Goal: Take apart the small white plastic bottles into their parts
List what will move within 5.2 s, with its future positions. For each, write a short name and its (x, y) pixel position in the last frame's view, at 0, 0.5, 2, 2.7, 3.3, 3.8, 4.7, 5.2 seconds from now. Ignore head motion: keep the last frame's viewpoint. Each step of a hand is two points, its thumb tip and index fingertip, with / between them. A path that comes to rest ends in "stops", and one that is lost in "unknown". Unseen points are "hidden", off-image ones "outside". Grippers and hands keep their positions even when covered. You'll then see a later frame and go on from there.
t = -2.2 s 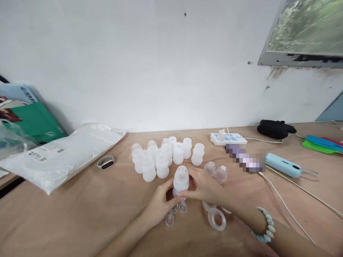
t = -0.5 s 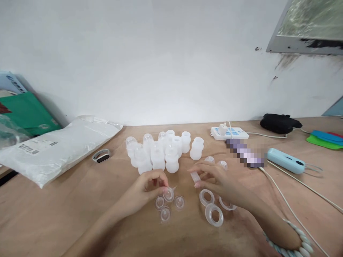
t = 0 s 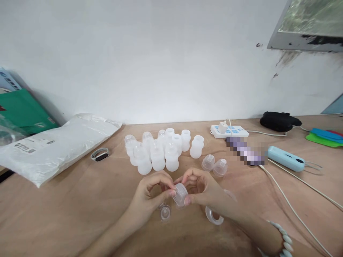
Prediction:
white plastic bottle body: (177, 143) (177, 143) (177, 143) (177, 143) (177, 143) (177, 146) (182, 174) (176, 177)
clear silicone nipple: (176, 194) (176, 190) (181, 192) (186, 194) (186, 134) (180, 139) (209, 163) (204, 172)
translucent screw ring: (181, 193) (180, 187) (173, 195) (178, 195) (183, 136) (179, 141) (204, 165) (199, 173)
left hand: (177, 189)/(174, 194) (171, 184)/(169, 191) (179, 203)/(170, 188) (180, 204)/(179, 197) (168, 186)/(174, 176) (166, 184)/(171, 176) (176, 190)/(171, 168) (163, 170)/(173, 177)
right hand: (182, 203)/(185, 186) (186, 186)/(180, 188) (189, 185)/(193, 197) (177, 208)/(174, 187) (185, 141)/(179, 133) (180, 146)/(173, 138) (198, 170)/(199, 157) (193, 182)/(193, 165)

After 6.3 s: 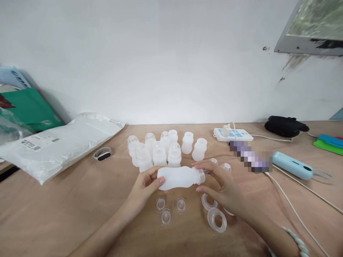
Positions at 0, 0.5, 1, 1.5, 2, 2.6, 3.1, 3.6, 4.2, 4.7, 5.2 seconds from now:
white plastic bottle body: (176, 178) (174, 178) (174, 178) (177, 179) (182, 180) (182, 182) (181, 183) (177, 181) (173, 176) (173, 181) (174, 183)
clear silicone nipple: (206, 175) (205, 176) (206, 175) (208, 177) (210, 175) (210, 178) (211, 178) (204, 171) (199, 165) (203, 173) (205, 175)
translucent screw ring: (200, 176) (198, 176) (198, 176) (201, 178) (203, 176) (202, 179) (203, 180) (196, 174) (192, 168) (195, 175) (197, 177)
clear dome cap: (213, 162) (213, 162) (213, 162) (213, 162) (213, 162) (213, 162) (213, 162) (216, 158) (220, 153) (205, 173) (206, 175)
left hand: (168, 176)/(173, 173) (164, 170)/(170, 183) (163, 169)/(168, 184) (170, 181)/(173, 173) (177, 195)/(175, 174) (177, 197)/(175, 173) (176, 196)/(175, 175) (171, 193)/(172, 175) (169, 189)/(170, 173) (169, 190)/(168, 174) (170, 193)/(168, 176)
right hand: (197, 185)/(195, 169) (199, 183)/(196, 170) (200, 183)/(197, 171) (200, 178)/(197, 173) (203, 184)/(199, 155) (199, 178)/(198, 170) (199, 184)/(199, 175) (202, 178)/(199, 160) (218, 157)/(220, 147) (204, 180)/(202, 165) (204, 184)/(203, 168)

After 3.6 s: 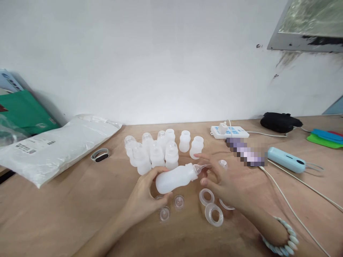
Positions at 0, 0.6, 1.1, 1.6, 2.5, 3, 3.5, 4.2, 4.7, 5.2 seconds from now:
white plastic bottle body: (174, 179) (170, 175) (170, 179) (170, 181) (183, 153) (176, 147) stops
clear silicone nipple: (199, 168) (194, 163) (198, 171) (201, 172) (185, 139) (177, 137) stops
clear silicone nipple: (159, 203) (159, 203) (159, 203) hidden hidden hidden (158, 202) (173, 189) (175, 187) (176, 190)
translucent screw ring: (192, 171) (188, 166) (191, 173) (193, 174) (184, 144) (176, 141) stops
translucent screw ring: (207, 197) (207, 197) (207, 197) (207, 197) (207, 197) (207, 197) (206, 198) (174, 189) (176, 187) (176, 191)
clear dome cap: (211, 155) (215, 151) (200, 170) (201, 172) (185, 139) (177, 137) stops
left hand: (169, 191)/(170, 174) (166, 187)/(167, 171) (166, 188)/(165, 172) (167, 191)/(165, 175) (170, 194)/(173, 178) (167, 183)/(173, 187) (151, 210)/(165, 205) (179, 199)/(177, 187) (180, 193)/(181, 182) (182, 200)/(176, 187)
right hand: (199, 175)/(195, 158) (213, 155)/(215, 144) (199, 177)/(199, 163) (200, 181)/(199, 165) (190, 147)/(185, 135) (181, 141)/(177, 131) (203, 196)/(208, 195) (177, 197)/(170, 187) (181, 184)/(178, 189) (185, 183)/(184, 190)

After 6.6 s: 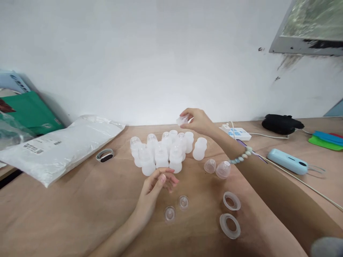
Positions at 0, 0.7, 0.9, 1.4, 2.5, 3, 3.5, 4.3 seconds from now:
white plastic bottle body: (174, 136) (173, 129) (189, 104) (180, 181) (179, 184) (178, 185) (177, 185) (176, 182)
clear silicone nipple: (183, 118) (178, 114) (214, 96) (209, 169) (207, 179) (208, 179) (206, 178) (205, 173)
translucent screw ring: (182, 121) (177, 117) (208, 99) (201, 172) (200, 181) (200, 181) (199, 180) (196, 176)
left hand: (168, 174)/(175, 174) (165, 171)/(172, 174) (168, 174)/(169, 168) (182, 193)/(179, 174) (180, 189)/(179, 179) (180, 188)/(178, 182) (178, 186)/(177, 183) (176, 186)/(175, 178)
right hand: (182, 127)/(179, 119) (173, 121)/(174, 116) (198, 107)/(201, 98) (199, 183)/(196, 166) (199, 179)/(195, 165) (205, 167)/(196, 166) (197, 190)/(194, 176) (210, 166)/(208, 163)

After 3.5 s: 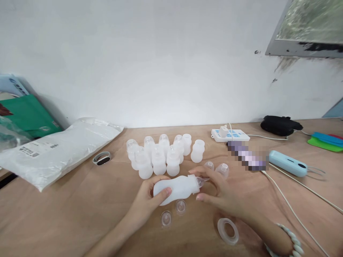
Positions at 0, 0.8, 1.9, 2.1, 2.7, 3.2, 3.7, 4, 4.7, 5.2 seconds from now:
white baby bottle with clear cap: (173, 160) (173, 160) (173, 160) (173, 160) (173, 160) (169, 149) (167, 143) stops
white plastic bottle body: (173, 189) (172, 186) (178, 190) (184, 182) (180, 177) (175, 164) (172, 159) stops
white baby bottle with clear cap: (163, 143) (163, 143) (163, 143) (163, 143) (163, 143) (161, 140) (158, 137) stops
clear silicone nipple: (202, 181) (201, 176) (202, 178) (207, 170) (183, 163) (176, 151) (173, 148) stops
translucent screw ring: (195, 183) (192, 180) (194, 181) (199, 173) (182, 169) (176, 155) (173, 152) stops
translucent screw ring: (228, 231) (228, 231) (228, 231) (228, 231) (228, 231) (228, 231) (228, 231) (228, 231) (181, 206) (179, 210)
translucent screw ring: (229, 206) (229, 206) (229, 206) (229, 206) hidden hidden (222, 198) stops
clear dome cap: (209, 167) (208, 169) (202, 178) (207, 170) (183, 163) (176, 151) (173, 148) stops
left hand: (174, 190)/(173, 186) (172, 190)/(172, 181) (176, 191)/(176, 188) (173, 187)/(174, 184) (167, 182)/(170, 182) (167, 181)/(170, 182) (168, 181)/(171, 186) (175, 190)/(178, 194) (172, 192)/(178, 196) (177, 212)/(182, 202)
right hand: (193, 194)/(190, 180) (208, 168)/(206, 166) (195, 187)/(193, 167) (197, 181)/(197, 163) (181, 188)/(180, 178) (173, 177)/(179, 172) (173, 171)/(178, 168) (214, 218)/(212, 208) (189, 212)/(176, 206) (182, 204)/(181, 207)

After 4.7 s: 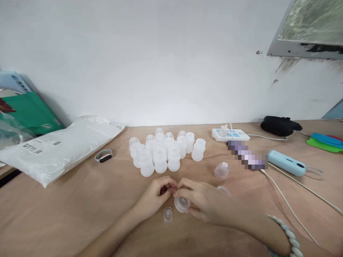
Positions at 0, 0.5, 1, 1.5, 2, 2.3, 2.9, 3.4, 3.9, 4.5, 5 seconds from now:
white plastic bottle body: (190, 142) (190, 142) (190, 142) (190, 142) (190, 142) (190, 142) (189, 144) (192, 147) (177, 180) stops
clear silicone nipple: (182, 202) (181, 204) (181, 195) (181, 195) (181, 194) (196, 154) (190, 131) (218, 136) (203, 173) (200, 180) (199, 186)
translucent screw ring: (182, 203) (180, 206) (180, 196) (180, 197) (181, 195) (194, 158) (189, 135) (211, 139) (196, 176) (197, 180) (199, 185)
left hand: (173, 189)/(179, 193) (178, 208)/(183, 199) (184, 208)/(183, 197) (183, 210)/(180, 198) (182, 215)/(182, 174) (178, 202)/(179, 171) (178, 198)/(180, 174) (177, 196)/(178, 170) (166, 173)/(173, 191) (174, 184)/(173, 182) (173, 180)/(173, 186)
right hand: (190, 209)/(177, 203) (183, 201)/(182, 204) (181, 189)/(181, 198) (179, 187)/(180, 195) (180, 211)/(176, 194) (194, 164)/(190, 155) (189, 138)/(186, 129) (209, 145)/(213, 132) (192, 188)/(188, 168) (192, 177)/(198, 187) (196, 177)/(191, 164)

